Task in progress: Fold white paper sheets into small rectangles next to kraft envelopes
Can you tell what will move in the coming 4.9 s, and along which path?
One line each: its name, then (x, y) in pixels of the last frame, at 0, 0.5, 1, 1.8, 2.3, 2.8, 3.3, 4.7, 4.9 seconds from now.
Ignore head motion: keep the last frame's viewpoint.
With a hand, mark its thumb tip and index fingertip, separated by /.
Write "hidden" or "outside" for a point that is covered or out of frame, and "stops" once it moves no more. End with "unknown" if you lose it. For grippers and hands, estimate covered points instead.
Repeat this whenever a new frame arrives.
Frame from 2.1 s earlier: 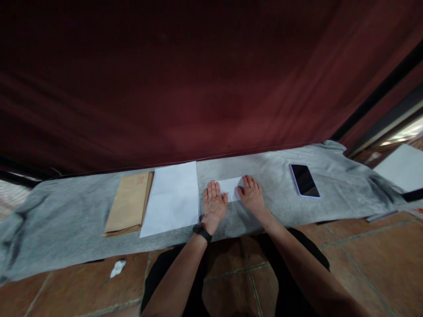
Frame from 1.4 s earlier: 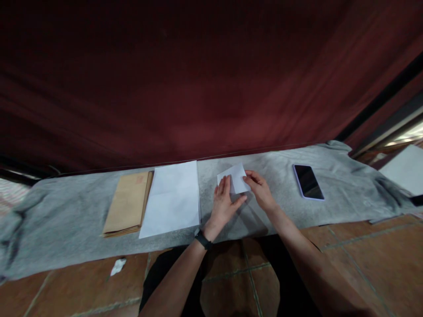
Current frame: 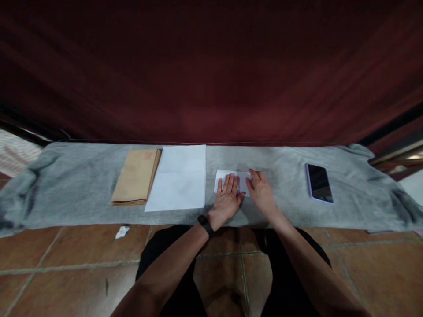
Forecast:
left hand: (241, 194)/(237, 179) (233, 193)/(232, 179) (238, 195)/(228, 179) (233, 186)/(233, 174) (230, 185)/(224, 172) (232, 185)/(223, 172) (236, 187)/(224, 172) (222, 180)/(220, 163) (225, 179)/(220, 161)
right hand: (247, 181)/(246, 171) (235, 193)/(234, 180) (245, 192)/(246, 178) (237, 188)/(236, 177) (245, 186)/(249, 174) (250, 186)/(251, 174) (244, 184)/(244, 172) (241, 188)/(244, 175) (234, 193)/(237, 175)

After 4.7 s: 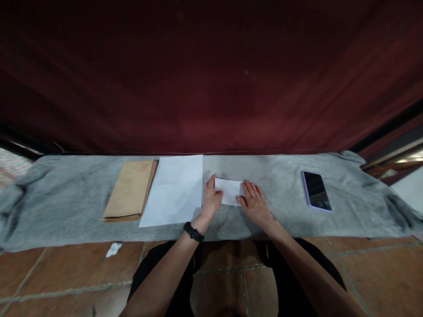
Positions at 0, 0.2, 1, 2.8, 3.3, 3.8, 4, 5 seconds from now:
folded white paper: (230, 192) (232, 189) (239, 190) (235, 206) stops
kraft envelope: (130, 188) (130, 188) (130, 188) hidden (214, 174) (212, 178) (220, 182) (210, 200)
right hand: (239, 198)/(242, 184) (232, 204)/(234, 185) (250, 190)/(249, 187) (240, 199)/(237, 188) (233, 194)/(231, 188) (238, 190)/(235, 187) (241, 188)/(239, 187) (241, 192)/(243, 185)

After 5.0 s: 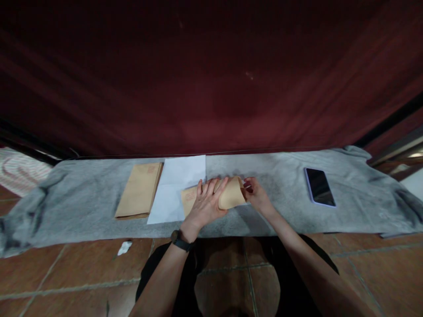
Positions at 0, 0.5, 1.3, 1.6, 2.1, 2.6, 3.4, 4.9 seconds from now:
folded white paper: (236, 202) (236, 202) (239, 193) (239, 193) (254, 175) (244, 187) (244, 191) hidden
kraft envelope: (213, 197) (220, 204) (199, 199) (196, 199) (197, 198) (196, 194) (213, 194) (229, 176)
left hand: (228, 209)/(227, 179) (229, 218)/(240, 191) (212, 210)/(212, 179) (208, 211)/(208, 180) (208, 211)/(206, 179) (209, 205)/(207, 175) (226, 207)/(230, 180) (227, 189)/(218, 176)
right hand: (243, 189)/(244, 183) (245, 209)/(239, 209) (249, 192)/(255, 189) (249, 193)/(253, 188) (263, 178)/(262, 175) (256, 186)/(255, 186) (241, 191)/(237, 195) (249, 190)/(248, 184)

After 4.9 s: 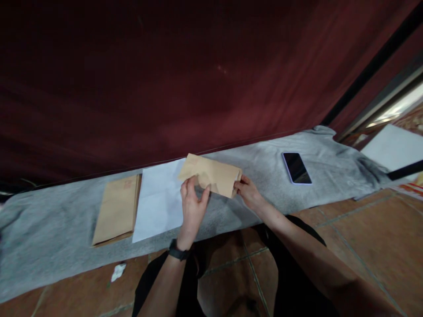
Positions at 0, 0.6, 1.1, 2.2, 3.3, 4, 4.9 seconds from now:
kraft envelope: (210, 175) (213, 174) (218, 184) stops
left hand: (210, 189)/(199, 178) (220, 195)/(217, 190) unknown
right hand: (233, 185)/(231, 179) (237, 183)/(237, 179) (226, 201)/(220, 190) (233, 193)/(224, 193) (227, 205)/(220, 197) (218, 183)/(215, 173) (224, 210)/(218, 194)

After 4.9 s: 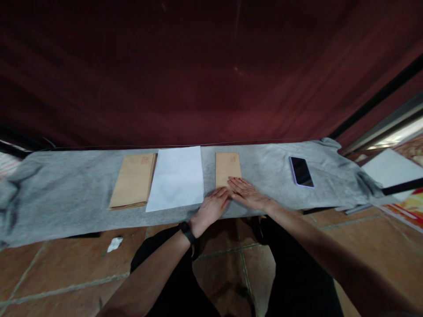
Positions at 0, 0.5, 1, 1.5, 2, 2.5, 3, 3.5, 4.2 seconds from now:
left hand: (228, 201)/(231, 195) (220, 195)/(226, 194) (222, 196)/(226, 195) (226, 202)/(230, 193) (226, 207)/(228, 193) (230, 209)/(233, 194) (225, 199)/(227, 190) (221, 194)/(217, 182) (243, 176)/(239, 167)
right hand: (232, 197)/(228, 183) (237, 193)/(231, 190) (228, 210)/(225, 196) (234, 209)/(234, 193) (233, 209)/(234, 193) (234, 208)/(235, 193) (238, 208)/(236, 194) (240, 207)/(237, 194) (237, 212)/(234, 199)

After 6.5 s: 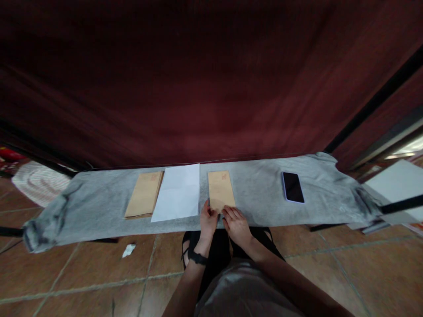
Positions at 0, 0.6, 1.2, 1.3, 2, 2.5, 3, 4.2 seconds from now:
kraft envelope: (221, 191) (238, 182) (226, 192) stops
left hand: (216, 211)/(212, 200) (229, 203)/(223, 197) (223, 207)/(219, 207) (221, 208)/(218, 208) (232, 198)/(232, 188) (234, 186)/(236, 178) (233, 209)/(235, 197) (224, 234)/(224, 215)
right hand: (224, 220)/(220, 212) (237, 201)/(236, 205) (230, 213)/(229, 216) (229, 215)/(227, 218) (230, 223)/(227, 211) (231, 223)/(227, 210) (231, 224)/(227, 213) (236, 226)/(232, 212)

